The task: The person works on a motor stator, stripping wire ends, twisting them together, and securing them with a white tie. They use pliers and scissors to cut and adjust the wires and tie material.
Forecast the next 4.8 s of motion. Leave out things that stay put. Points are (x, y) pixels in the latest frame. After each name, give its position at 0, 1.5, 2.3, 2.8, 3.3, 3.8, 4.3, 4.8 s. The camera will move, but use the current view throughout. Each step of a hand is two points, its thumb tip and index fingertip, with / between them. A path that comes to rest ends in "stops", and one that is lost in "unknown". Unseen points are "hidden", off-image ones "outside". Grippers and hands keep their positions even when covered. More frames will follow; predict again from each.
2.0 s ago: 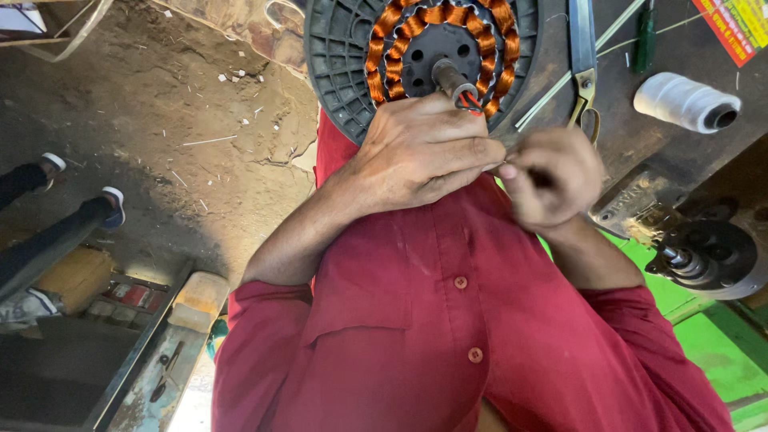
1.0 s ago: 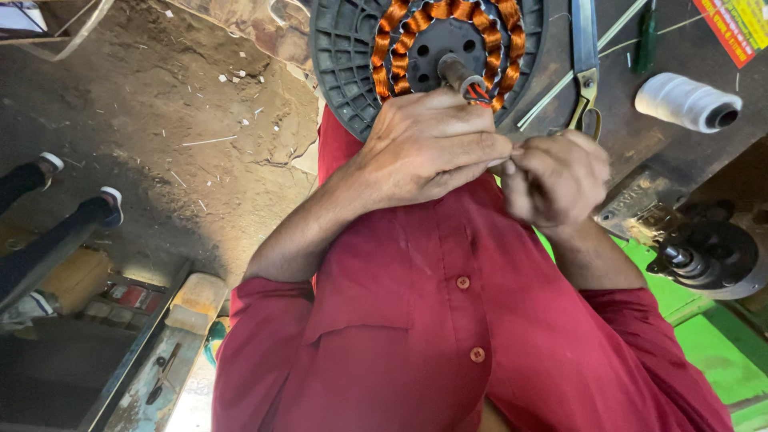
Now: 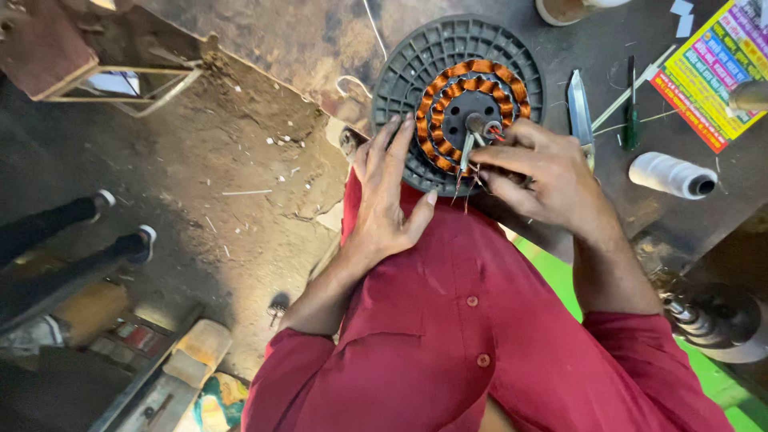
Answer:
white-sleeved stator lead wires: (468, 156) (466, 141) (492, 151) (493, 150) (493, 153) (490, 154) (488, 160) (492, 164)
left hand: (432, 198)/(408, 125) (448, 142)/(450, 131) (501, 160)/(499, 142) (474, 151)/(469, 148) (486, 167)/(492, 156) (487, 173)/(492, 160) stops
right hand: (491, 177)/(478, 154) (492, 143)/(495, 126) (505, 147)/(511, 139) (525, 147)/(530, 143) (520, 176)/(525, 166) (507, 163)/(515, 158) (501, 150)/(504, 149) (505, 153)/(512, 143)

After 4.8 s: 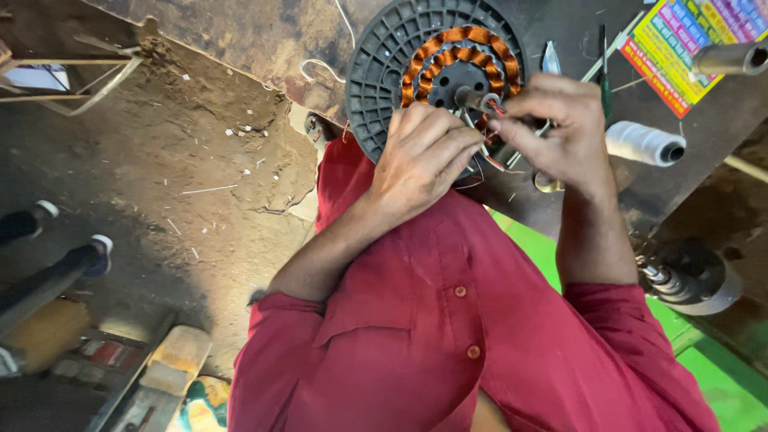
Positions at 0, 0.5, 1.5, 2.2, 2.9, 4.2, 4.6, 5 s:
motor stator with copper coils: (461, 84) (462, 80) (473, 83) (473, 83) (473, 84) (458, 102) (477, 97) (484, 95)
white-sleeved stator lead wires: (480, 142) (487, 143) (498, 159) (503, 159) (503, 158) (497, 122) (501, 128) (496, 130)
left hand: (478, 151)/(482, 136) (484, 153)/(484, 141) (484, 166)/(491, 151) (492, 169)/(496, 150) (487, 163)/(488, 138) (446, 196)/(427, 141) (496, 169)/(509, 144) (485, 162)/(512, 150)
right hand: (492, 130)/(499, 118) (506, 128)/(511, 122) (513, 159)/(516, 152) (517, 165)/(519, 154) (497, 173)/(513, 133) (607, 120)/(600, 37) (510, 159)/(524, 154) (503, 179)/(509, 178)

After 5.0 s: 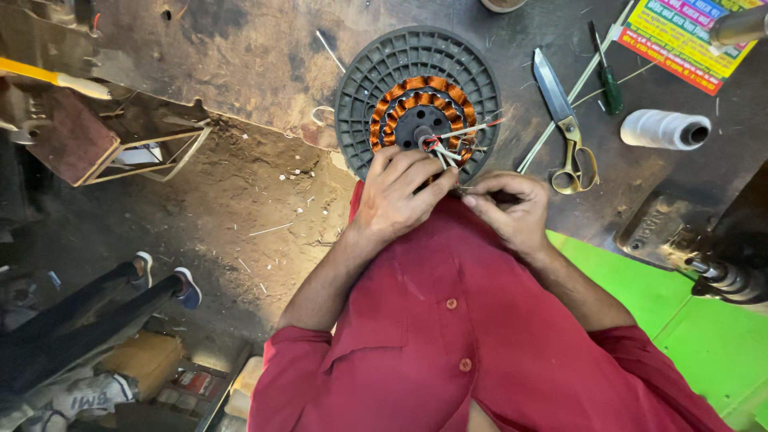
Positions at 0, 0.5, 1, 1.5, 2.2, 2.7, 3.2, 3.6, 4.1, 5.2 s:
left hand: (439, 185)/(455, 172) (438, 186)/(441, 176) (441, 185)/(440, 174) (438, 182)/(436, 174) (440, 180)/(438, 174) (452, 188)/(452, 176) (451, 182)/(456, 169) (441, 183)/(464, 164) (443, 183)/(465, 164) (451, 173)/(469, 162)
right hand: (468, 197)/(474, 196) (454, 201)/(453, 187) (464, 165)/(467, 134) (457, 165)/(474, 164) (456, 174)/(461, 164) (463, 182)/(468, 170) (483, 186)/(485, 170) (481, 185)/(489, 178) (468, 184)/(481, 185) (486, 175)/(482, 176)

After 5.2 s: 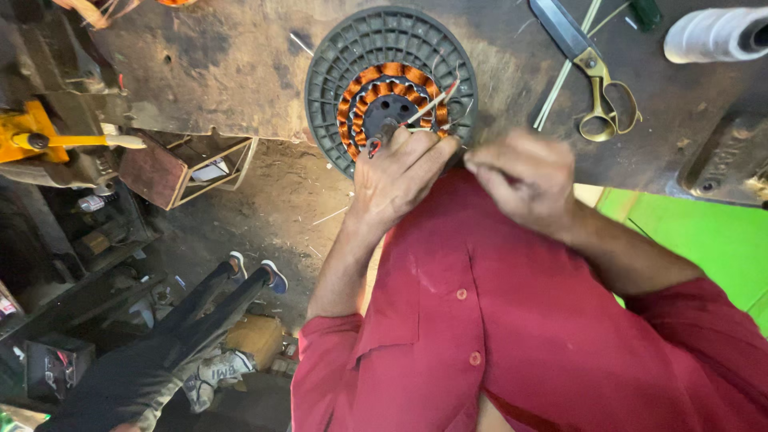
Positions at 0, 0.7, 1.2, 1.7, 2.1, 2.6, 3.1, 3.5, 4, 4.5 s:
motor stator with copper coils: (392, 116) (395, 116) (402, 118) (399, 127) (394, 117) (398, 125) (403, 135) (398, 124) (398, 125) (385, 125)
white-sleeved stator lead wires: (430, 130) (433, 125) (440, 126) (440, 129) (438, 121) (442, 125) (445, 137) (436, 137) (438, 138) (425, 139)
left hand: (439, 158)/(451, 143) (446, 171)/(454, 160) (448, 169)/(454, 165) (453, 175)/(455, 172) (454, 179)/(458, 169) (452, 179)/(454, 178) (458, 184)/(461, 175) (446, 175)/(452, 161) (446, 174)/(448, 165) (422, 189)/(428, 178)
right hand: (477, 151)/(470, 155) (466, 156)/(488, 165) (480, 169)/(491, 167) (473, 183)/(485, 175) (478, 159)/(479, 157) (488, 173)/(496, 169) (478, 187)/(482, 182) (469, 167)/(473, 147) (474, 143)/(477, 143) (462, 153)/(465, 145)

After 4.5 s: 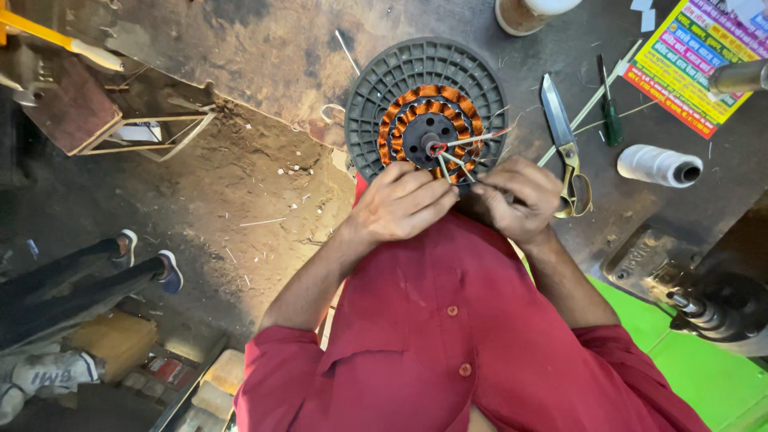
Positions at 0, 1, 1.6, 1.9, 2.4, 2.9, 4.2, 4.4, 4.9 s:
white-sleeved stator lead wires: (456, 161) (460, 157) (463, 149) (468, 149) (472, 150) (472, 149) (472, 155) stops
left hand: (437, 203)/(453, 194) (458, 190)/(473, 180) (466, 187)/(492, 163) (468, 182)/(494, 164) (483, 176)/(486, 169) (485, 179)/(485, 167) (486, 191)/(499, 178) (487, 194)/(496, 179) (484, 198)/(495, 186)
right hand: (479, 184)/(486, 178) (520, 174)/(531, 177) (506, 182)/(514, 182) (503, 182)/(511, 185) (505, 168)/(512, 169) (503, 167)/(513, 166) (517, 176)/(526, 172) (521, 176)/(523, 177) (503, 199)/(506, 187)

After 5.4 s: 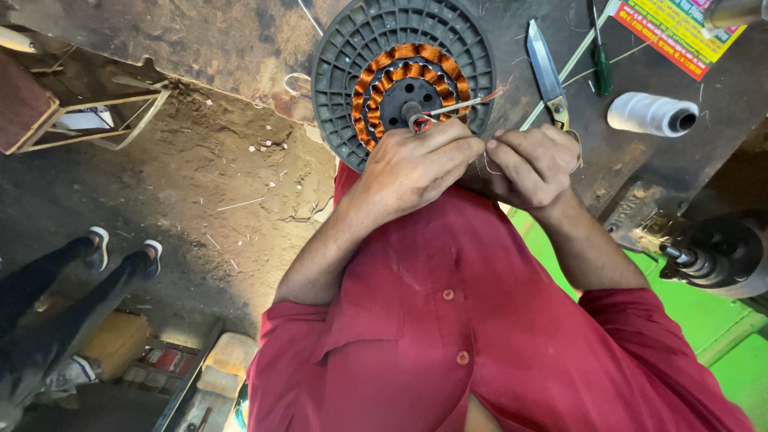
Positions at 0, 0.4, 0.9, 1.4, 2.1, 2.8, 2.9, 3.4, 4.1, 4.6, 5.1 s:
right hand: (489, 147)/(492, 143) (495, 144)/(501, 132) (483, 156)/(486, 154) (474, 158)/(484, 153) (480, 163)/(481, 161) (500, 154)/(495, 150) (498, 159)/(508, 156) (497, 145)/(500, 139) (479, 168)/(490, 159) (482, 167)/(494, 161) (496, 154)/(506, 143)

